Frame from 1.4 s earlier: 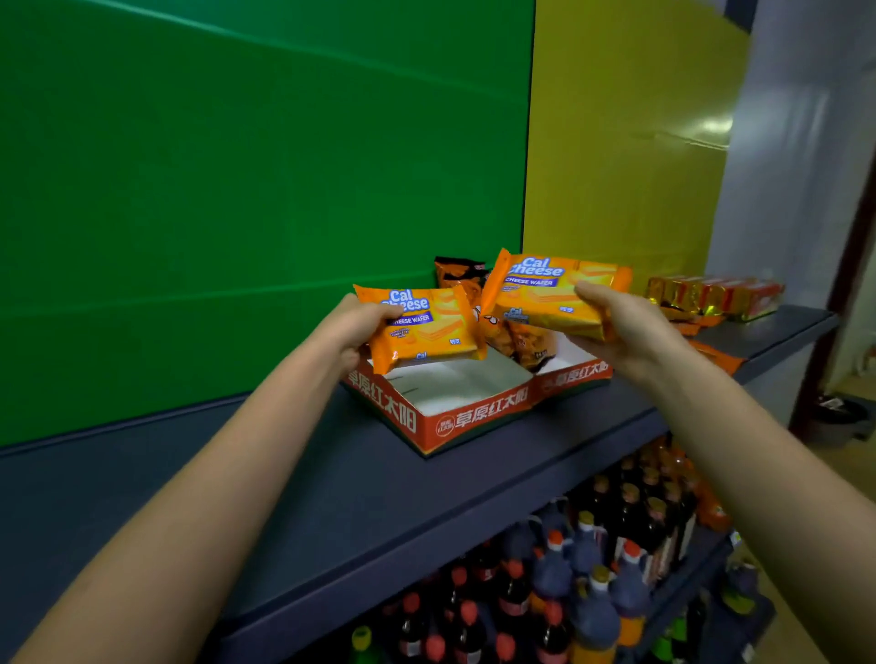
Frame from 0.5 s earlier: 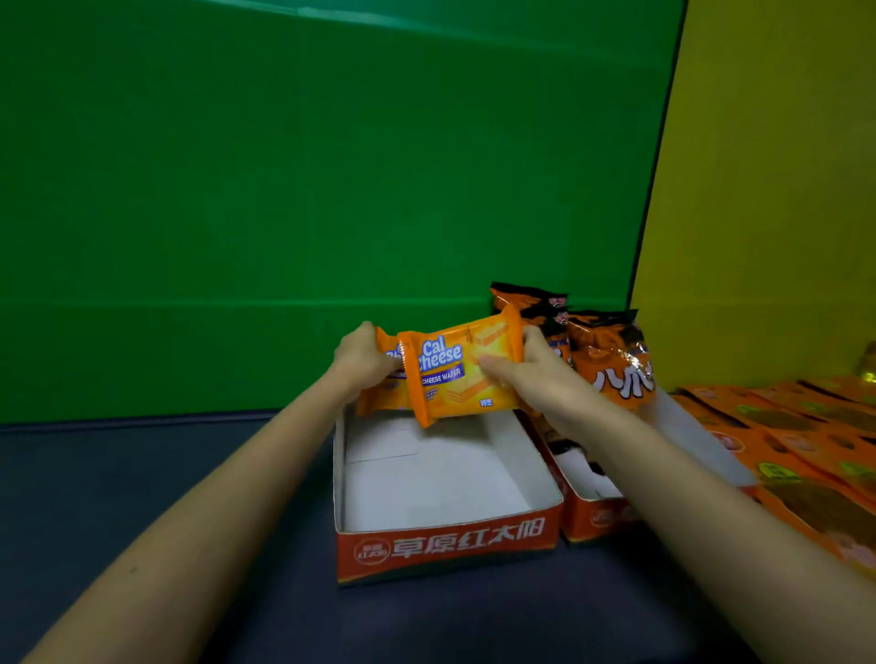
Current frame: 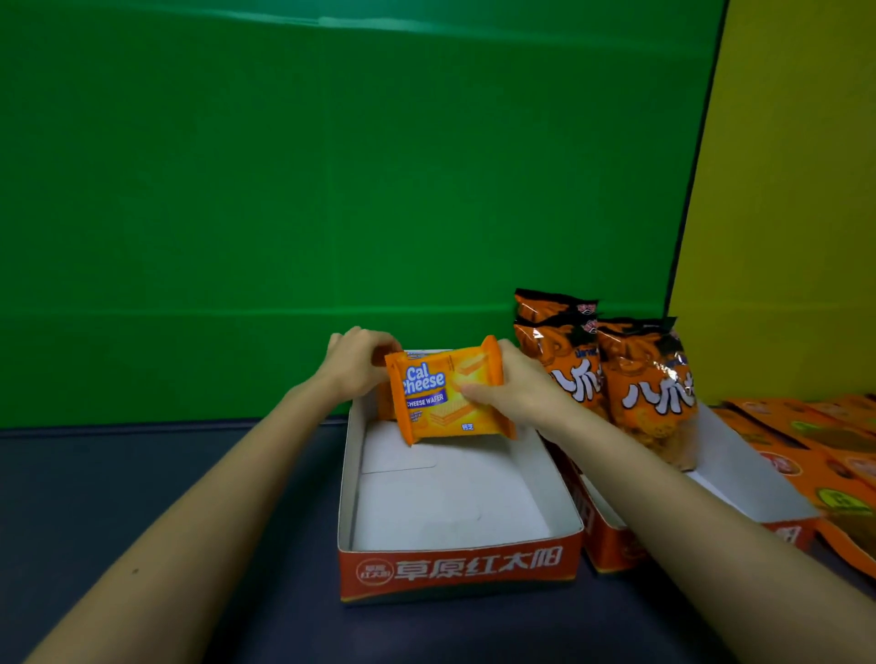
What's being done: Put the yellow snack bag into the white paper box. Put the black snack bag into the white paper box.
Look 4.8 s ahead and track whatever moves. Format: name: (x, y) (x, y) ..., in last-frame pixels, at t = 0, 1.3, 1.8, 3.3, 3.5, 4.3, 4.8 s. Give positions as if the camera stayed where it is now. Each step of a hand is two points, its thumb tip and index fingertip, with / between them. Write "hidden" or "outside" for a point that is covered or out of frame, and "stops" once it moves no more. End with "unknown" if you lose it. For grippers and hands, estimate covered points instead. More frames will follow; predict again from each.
yellow Cal Cheese wafer pack: (449, 393) (431, 389) stops
left hand: (394, 363)/(398, 348) (277, 376)/(274, 367) outside outside outside outside outside
right hand: (460, 382)/(480, 359) (381, 361)/(372, 347) outside outside outside outside outside

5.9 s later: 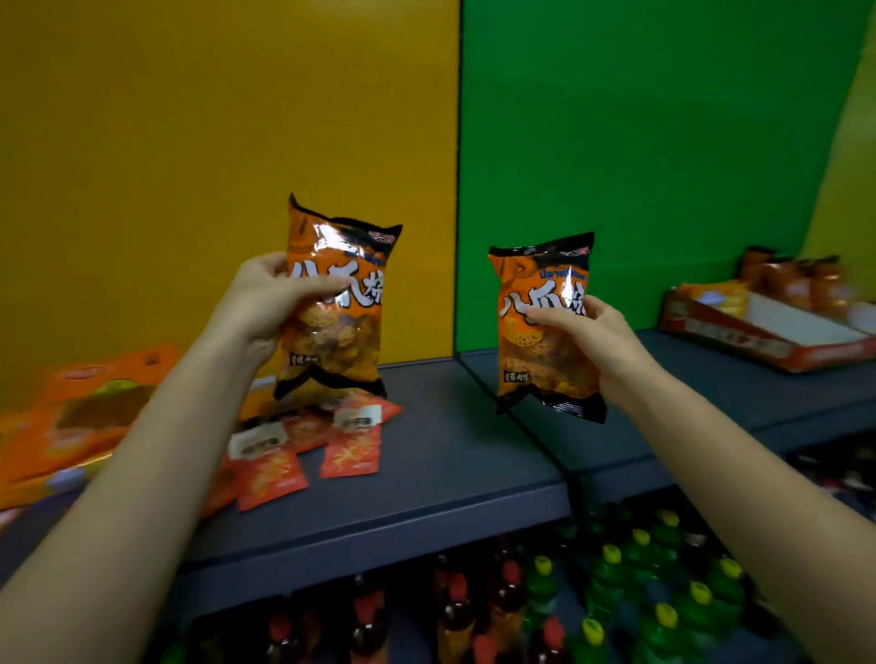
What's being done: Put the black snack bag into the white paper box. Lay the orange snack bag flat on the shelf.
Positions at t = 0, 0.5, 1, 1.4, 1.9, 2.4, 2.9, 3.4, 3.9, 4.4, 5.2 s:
black and orange snack bag: (337, 301) (679, 336) (849, 308) (851, 288) (841, 282) (823, 300) (823, 301) (826, 301) (831, 292) stops
black and orange snack bag: (547, 326) outside outside outside outside outside outside (874, 299) stops
left hand: (351, 285)/(335, 263) (714, 319)/(684, 305) outside/(841, 284) outside/(846, 266) (874, 264)/(821, 258) (849, 285)/(802, 269) (846, 291)/(806, 275) (839, 285)/(802, 271) (791, 285)/(771, 286) (717, 361)/(693, 369) (408, 538)/(373, 571)
right hand: (525, 311)/(545, 298) (868, 348)/outside outside outside outside outside (875, 296)/outside (874, 288)/outside (827, 292)/(809, 283) (748, 351)/(719, 339) (449, 443)/(421, 429)

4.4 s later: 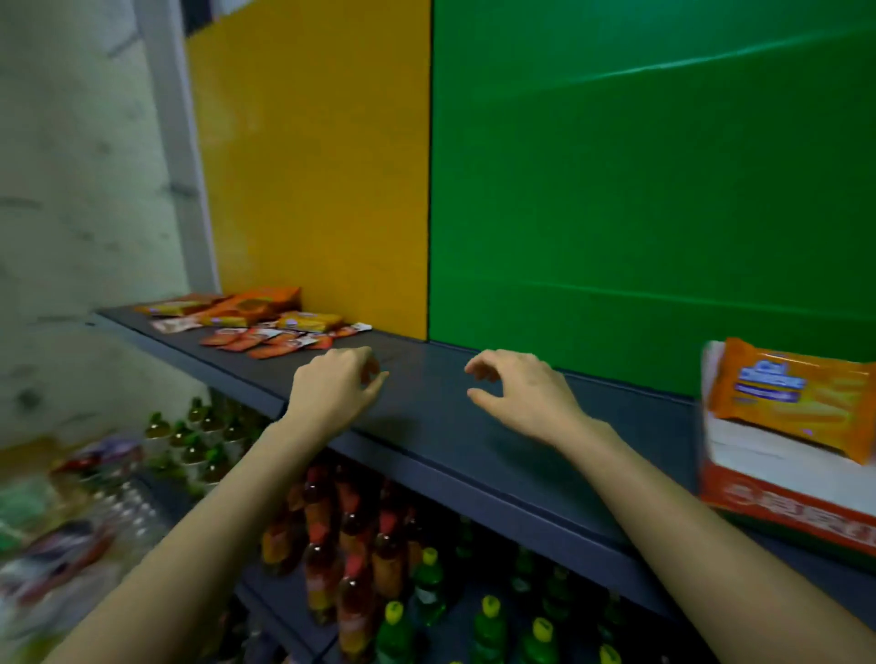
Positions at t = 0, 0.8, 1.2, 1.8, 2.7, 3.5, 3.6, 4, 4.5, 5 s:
flat orange spicy strip packet: (196, 298) (196, 298) (196, 298) (196, 298) (193, 299) (190, 269) (195, 264) (250, 273) (341, 348) (496, 450)
flat orange spicy strip packet: (253, 304) (253, 304) (253, 304) (250, 303) (229, 282) (235, 279) (245, 279) (282, 299) (330, 397) (511, 593)
left hand: (389, 365)/(375, 365) (165, 350)/(156, 355) (167, 313)/(163, 316) (167, 294)/(166, 297) (188, 296)/(180, 300) (184, 269)/(180, 269) (190, 264)/(185, 263) (247, 272)/(238, 270) (325, 330)/(342, 334) (476, 413)/(477, 422)
right hand: (466, 384)/(462, 364) (233, 339)/(242, 332) (239, 298)/(250, 298) (257, 300)/(272, 310) (250, 271)/(240, 272) (258, 275)/(246, 276) (268, 278)/(256, 279) (306, 302)/(296, 305) (364, 419)/(350, 420) outside

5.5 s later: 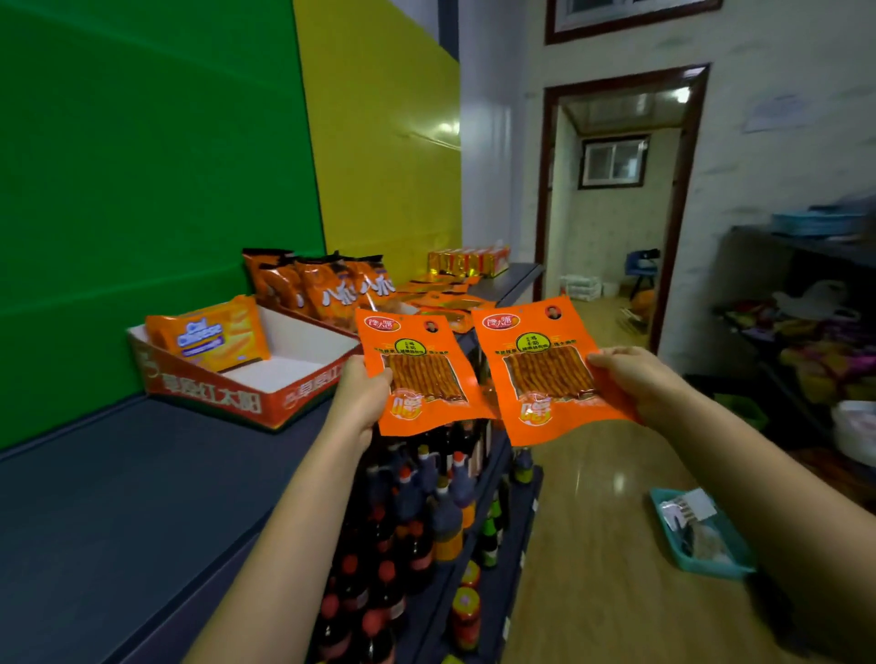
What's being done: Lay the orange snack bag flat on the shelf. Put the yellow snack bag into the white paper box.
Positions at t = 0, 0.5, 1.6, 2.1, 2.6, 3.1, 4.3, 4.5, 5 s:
flat orange spicy strip packet: (422, 372) (514, 320) (494, 273) (484, 278) (487, 284) (489, 284) hidden hidden hidden
flat orange spicy strip packet: (549, 371) (619, 306) (535, 264) (500, 270) (503, 272) (504, 276) hidden hidden hidden
left hand: (384, 366)/(399, 368) (491, 316)/(493, 313) (488, 273)/(475, 271) (476, 281)/(459, 281) (475, 288)/(457, 284) (473, 276)/(460, 273) (492, 516)/(478, 560) outside unknown
right hand: (591, 357)/(587, 367) (641, 297)/(641, 303) (541, 259)/(539, 262) (500, 264)/(497, 267) (496, 274)/(499, 274) (495, 267)/(482, 263) (437, 442)/(403, 455) (341, 535)/(283, 565) unknown

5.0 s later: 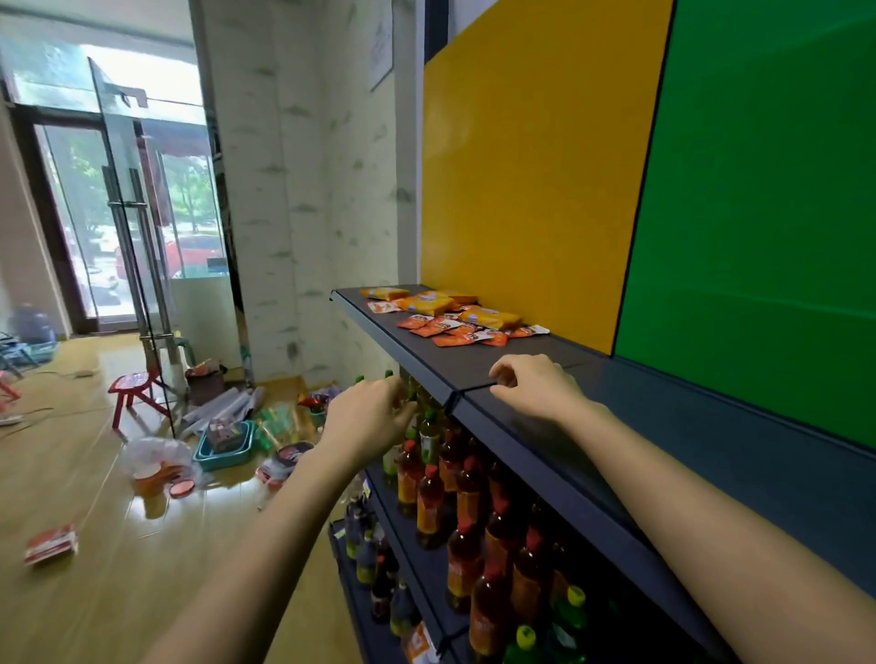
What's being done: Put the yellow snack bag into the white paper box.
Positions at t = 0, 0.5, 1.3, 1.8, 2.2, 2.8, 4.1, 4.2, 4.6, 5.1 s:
yellow Cal Cheese wafer pack: (385, 293) (385, 293) (385, 293) (385, 291) (394, 295) (393, 285) (554, 402) (596, 422) outside outside
yellow Cal Cheese wafer pack: (427, 304) (427, 304) (427, 304) (429, 304) (428, 305) (426, 298) (479, 467) (522, 512) outside hidden
left hand: (418, 393)/(403, 392) (360, 341)/(356, 341) (356, 292)/(355, 294) (370, 280)/(364, 282) (381, 286)/(378, 281) (379, 276)/(386, 277) (513, 364)/(528, 369) (547, 378)/(569, 384) (844, 440)/(831, 429) outside
right hand: (489, 383)/(488, 370) (426, 333)/(427, 330) (416, 297)/(434, 299) (422, 297)/(446, 309) (412, 296)/(450, 306) (423, 290)/(438, 301) (484, 462)/(509, 527) (527, 510)/(569, 601) unknown

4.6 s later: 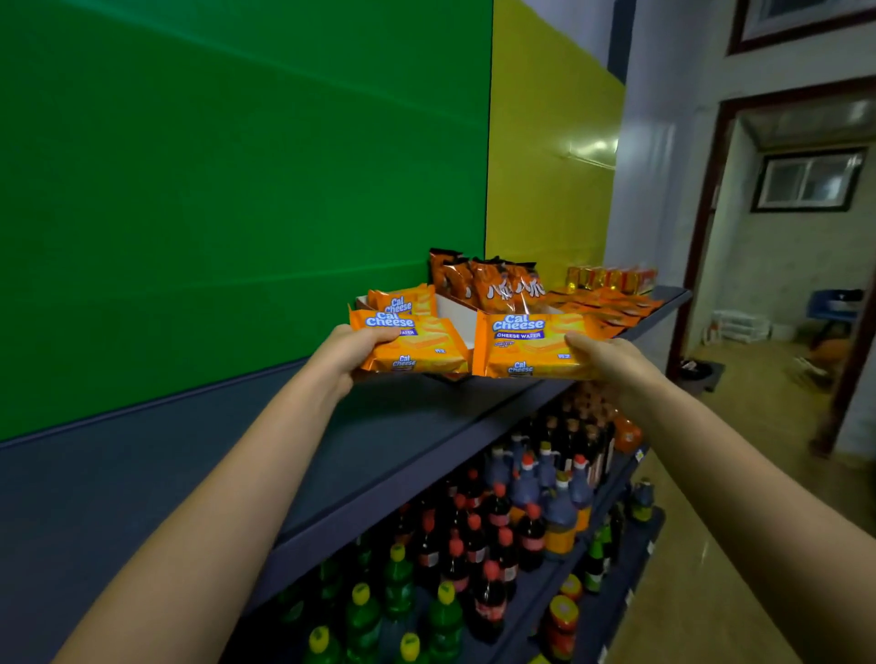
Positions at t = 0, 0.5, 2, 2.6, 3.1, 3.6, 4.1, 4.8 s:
yellow Cal Cheese wafer pack: (409, 344) (426, 305) (404, 319) (418, 296) hidden hidden hidden hidden
yellow Cal Cheese wafer pack: (537, 345) (511, 286) (458, 317) (424, 322) (416, 323) (416, 323) hidden hidden
left hand: (400, 333)/(395, 331) (411, 295)/(410, 299) (405, 308)/(399, 307) (380, 298)/(371, 296) (345, 313)/(332, 308) (58, 467)/(22, 474) unknown
right hand: (564, 332)/(564, 344) (531, 280)/(529, 284) (473, 309)/(469, 290) (447, 307)/(435, 292) (418, 294)/(408, 281) (246, 388)/(222, 373) outside outside

